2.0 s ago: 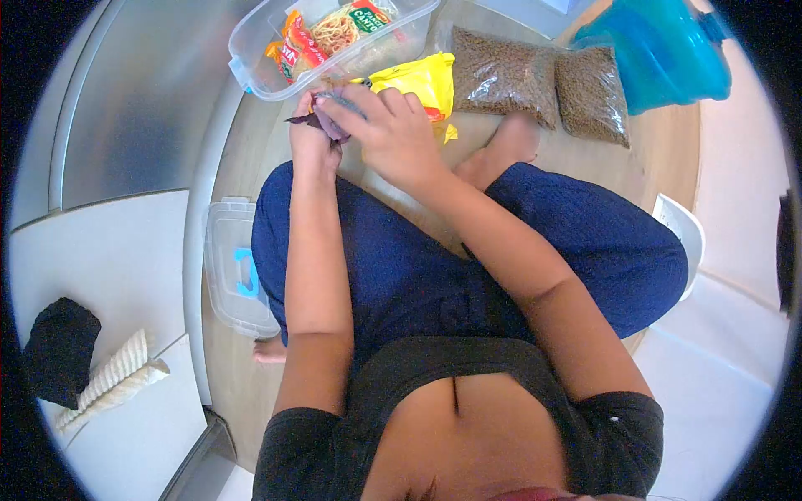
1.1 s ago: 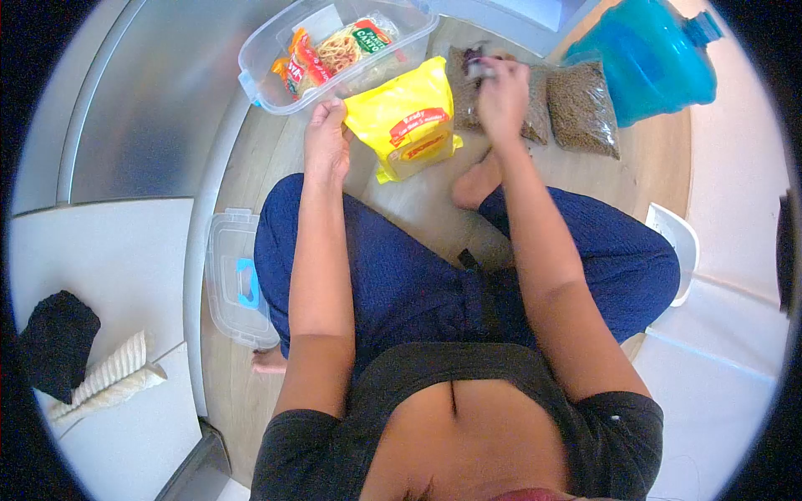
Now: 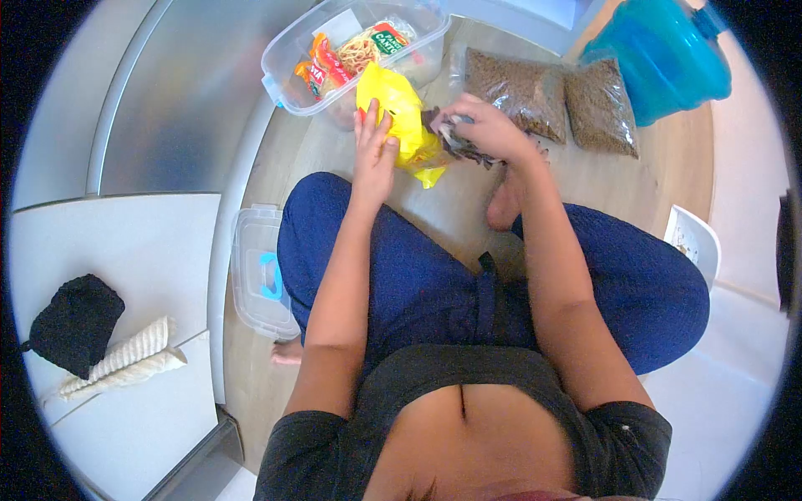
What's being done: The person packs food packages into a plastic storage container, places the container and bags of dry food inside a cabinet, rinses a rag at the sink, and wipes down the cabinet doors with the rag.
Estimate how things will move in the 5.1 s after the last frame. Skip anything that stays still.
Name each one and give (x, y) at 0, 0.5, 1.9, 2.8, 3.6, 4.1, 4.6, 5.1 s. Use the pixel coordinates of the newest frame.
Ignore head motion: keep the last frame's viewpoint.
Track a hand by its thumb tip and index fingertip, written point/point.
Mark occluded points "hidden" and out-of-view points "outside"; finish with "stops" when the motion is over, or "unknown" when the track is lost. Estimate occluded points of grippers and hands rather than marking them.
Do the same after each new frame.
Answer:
yellow noodle package: (399, 123) (373, 124) (381, 123) (398, 120) (411, 127) (410, 127) (413, 111) (406, 110)
patterned gray and maroon rag: (459, 138) (396, 137) (415, 114) (429, 109) (432, 135) (400, 115) (385, 118) (418, 98)
left hand: (396, 140)/(392, 113) (367, 140)/(352, 118) (348, 122)/(351, 108) (368, 129)/(348, 106) (383, 103)/(380, 94) (378, 101)/(376, 98) (374, 91)/(371, 93) (390, 88)/(386, 91)
right hand: (458, 135)/(441, 122) (401, 169)/(385, 151) (389, 138)/(387, 117) (392, 136)/(393, 116) (411, 116)/(410, 104) (413, 119)/(400, 97) (386, 136)/(381, 122) (418, 123)/(416, 115)

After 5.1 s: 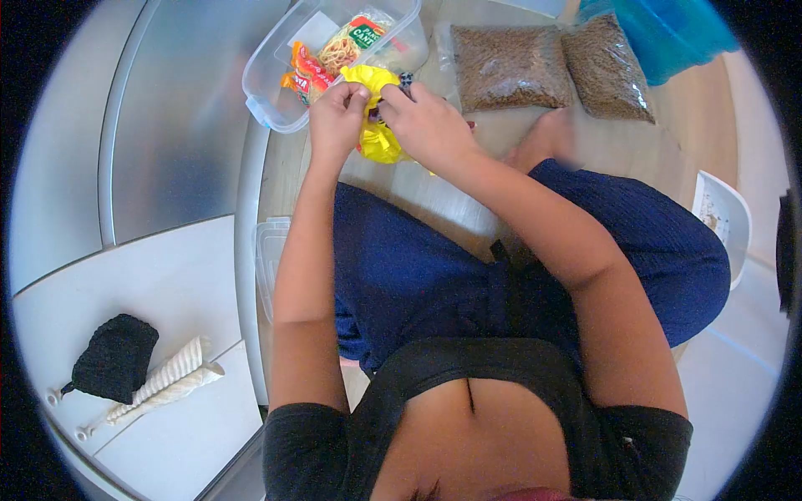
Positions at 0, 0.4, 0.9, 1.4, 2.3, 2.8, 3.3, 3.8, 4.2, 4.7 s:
yellow noodle package: (381, 115) (403, 120) (399, 118) (397, 127) (378, 151) (363, 152) (362, 149) (379, 150) stops
patterned gray and maroon rag: (393, 98) (445, 84) (470, 110) (462, 131) (433, 101) (433, 101) (433, 101) (433, 101) (433, 101) (430, 88)
left hand: (365, 91)/(364, 94) (362, 91)/(359, 94) (353, 97)/(351, 100) (349, 105)/(350, 109) (341, 165)/(344, 168) (335, 156)/(338, 159) (333, 155)/(334, 156) (339, 152)/(343, 154) (338, 161)/(342, 163) (354, 168)/(349, 163)
right hand: (398, 124)/(395, 116) (451, 86)/(450, 81) (473, 107)/(471, 102) (465, 131)/(468, 124) (394, 97)/(398, 85) (305, 83)/(347, 84) (303, 77)/(348, 84) (334, 36)/(336, 42) (446, 89)/(436, 72) (439, 76)/(422, 61)

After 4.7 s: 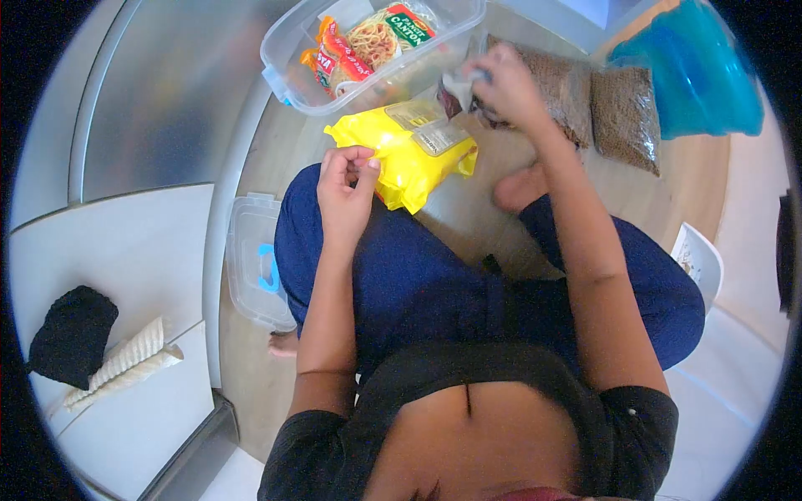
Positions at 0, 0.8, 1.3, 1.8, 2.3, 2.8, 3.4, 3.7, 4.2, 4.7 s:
yellow noodle package: (407, 150) (392, 145) (417, 153) (405, 157) (436, 146) (437, 141) (435, 154) (427, 156) (441, 156) (467, 107)
patterned gray and maroon rag: (466, 95) (402, 54) (460, 125) (412, 125) (487, 140) (423, 208) (419, 286) (454, 134) (469, 120) (534, 134)
left hand: (374, 162)/(369, 155) (372, 157)/(370, 151) (374, 132)/(374, 136) (377, 117)/(381, 123) (388, 118)/(387, 118) (359, 121)/(380, 119) (382, 114)/(389, 112) (398, 108)/(406, 108) (408, 94)/(418, 91) (414, 37)/(423, 42)
right hand: (480, 85)/(466, 65) (408, 52)/(386, 57) (476, 117)/(449, 109) (438, 152)/(409, 138) (485, 130)/(478, 122) (417, 185)/(407, 176) (404, 278)/(401, 266) (449, 138)/(435, 116) (479, 145)/(460, 117) (539, 136)/(541, 116)

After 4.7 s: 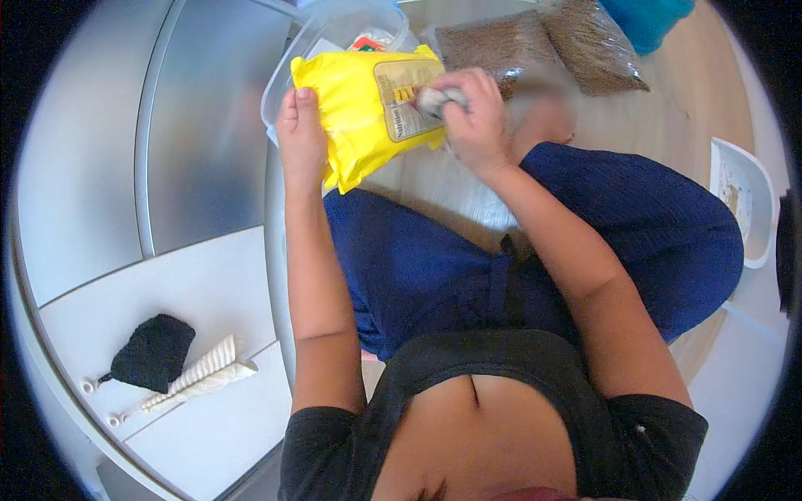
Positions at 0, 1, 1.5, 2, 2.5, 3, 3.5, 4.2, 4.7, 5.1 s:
yellow noodle package: (373, 110) (350, 78) (344, 77) (338, 76) (354, 48) (361, 46) (342, 52) (365, 67) (366, 61) (361, 56)
patterned gray and maroon rag: (439, 103) (449, 140) (452, 135) (457, 134) (437, 137) (465, 116) (488, 51) (516, 33) (517, 30) (444, 13)
left hand: (304, 88)/(321, 83) (207, 117)/(234, 82) (211, 112)/(231, 80) (211, 92)/(233, 75) (173, 84)/(239, 40) (340, 81)/(333, 52) (314, 85)/(309, 52) (306, 90)/(309, 52) (294, 79)/(304, 38) (308, 67)/(317, 36)
right hand: (447, 102)/(437, 85) (459, 62)/(419, 66) (472, 40)/(428, 48) (458, 65)/(424, 59) (477, 67)/(429, 59) (446, 72)/(431, 47) (496, 32)/(493, 10) outside outside (457, 25)/outside

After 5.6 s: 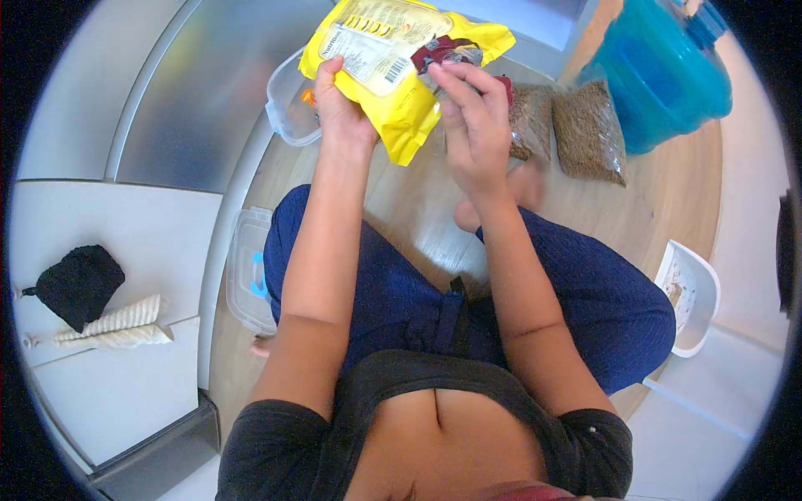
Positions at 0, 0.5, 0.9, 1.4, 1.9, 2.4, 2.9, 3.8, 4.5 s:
yellow noodle package: (395, 63) (387, 50) (385, 54) (375, 59) (404, 83) (426, 72) (454, 92) (432, 103) (352, 58)
patterned gray and maroon rag: (451, 60) (389, 130) (480, 95) (478, 138) stops
left hand: (341, 53)/(360, 38) (329, 49)/(343, 32) (327, 50)/(347, 36) (350, 59)/(342, 42) (386, 100)/(368, 69) (426, 102)/(383, 55) (497, 199)/(528, 172) (379, 111)/(378, 90) (306, 64)/(322, 63)
right hand: (448, 98)/(437, 70) (393, 160)/(370, 151) (475, 112)/(469, 96) (465, 87)/(471, 78) (461, 72)/(472, 31) (475, 81)/(497, 66) (520, 107)/(495, 82) (537, 94)/(511, 70) (388, 25)/(395, 28)

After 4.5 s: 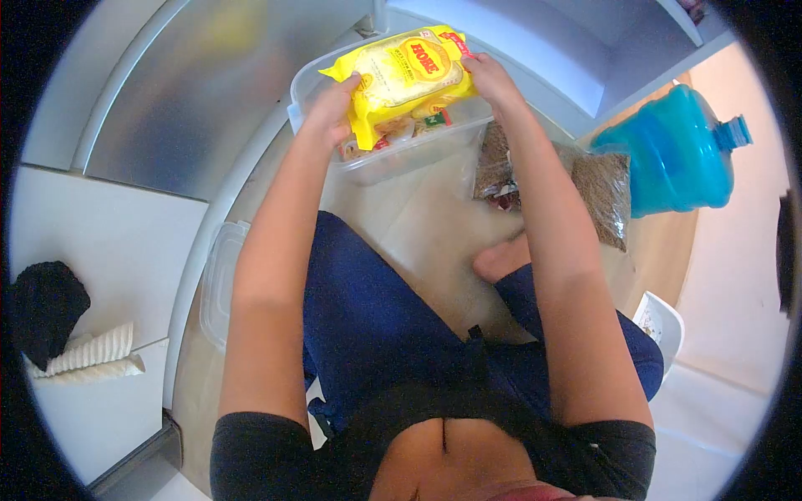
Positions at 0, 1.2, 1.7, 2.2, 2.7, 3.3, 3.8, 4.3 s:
yellow noodle package: (403, 78) (416, 95) stops
patterned gray and maroon rag: (504, 190) (504, 190) (504, 190) (504, 190) (504, 190) (508, 176) (588, 177) (562, 159)
clear lid with blue handle: (219, 286) (219, 286) (219, 286) (219, 286) (241, 290) (227, 275) (467, 141) (559, 119)
left hand: (360, 72)/(373, 75) (400, 113)/(376, 89) (408, 101)/(397, 99) (248, 224)/(238, 221) (258, 328)/(253, 318) (218, 326)/(205, 318) (424, 198)/(420, 166) (513, 167)/(500, 118)
right hand: (462, 56)/(461, 59) (452, 99)/(444, 89) (530, 135)/(536, 123) (448, 181)/(450, 173) (478, 187)/(484, 177) (517, 178)/(519, 163) (613, 166)/(608, 153) (535, 204)/(541, 190)

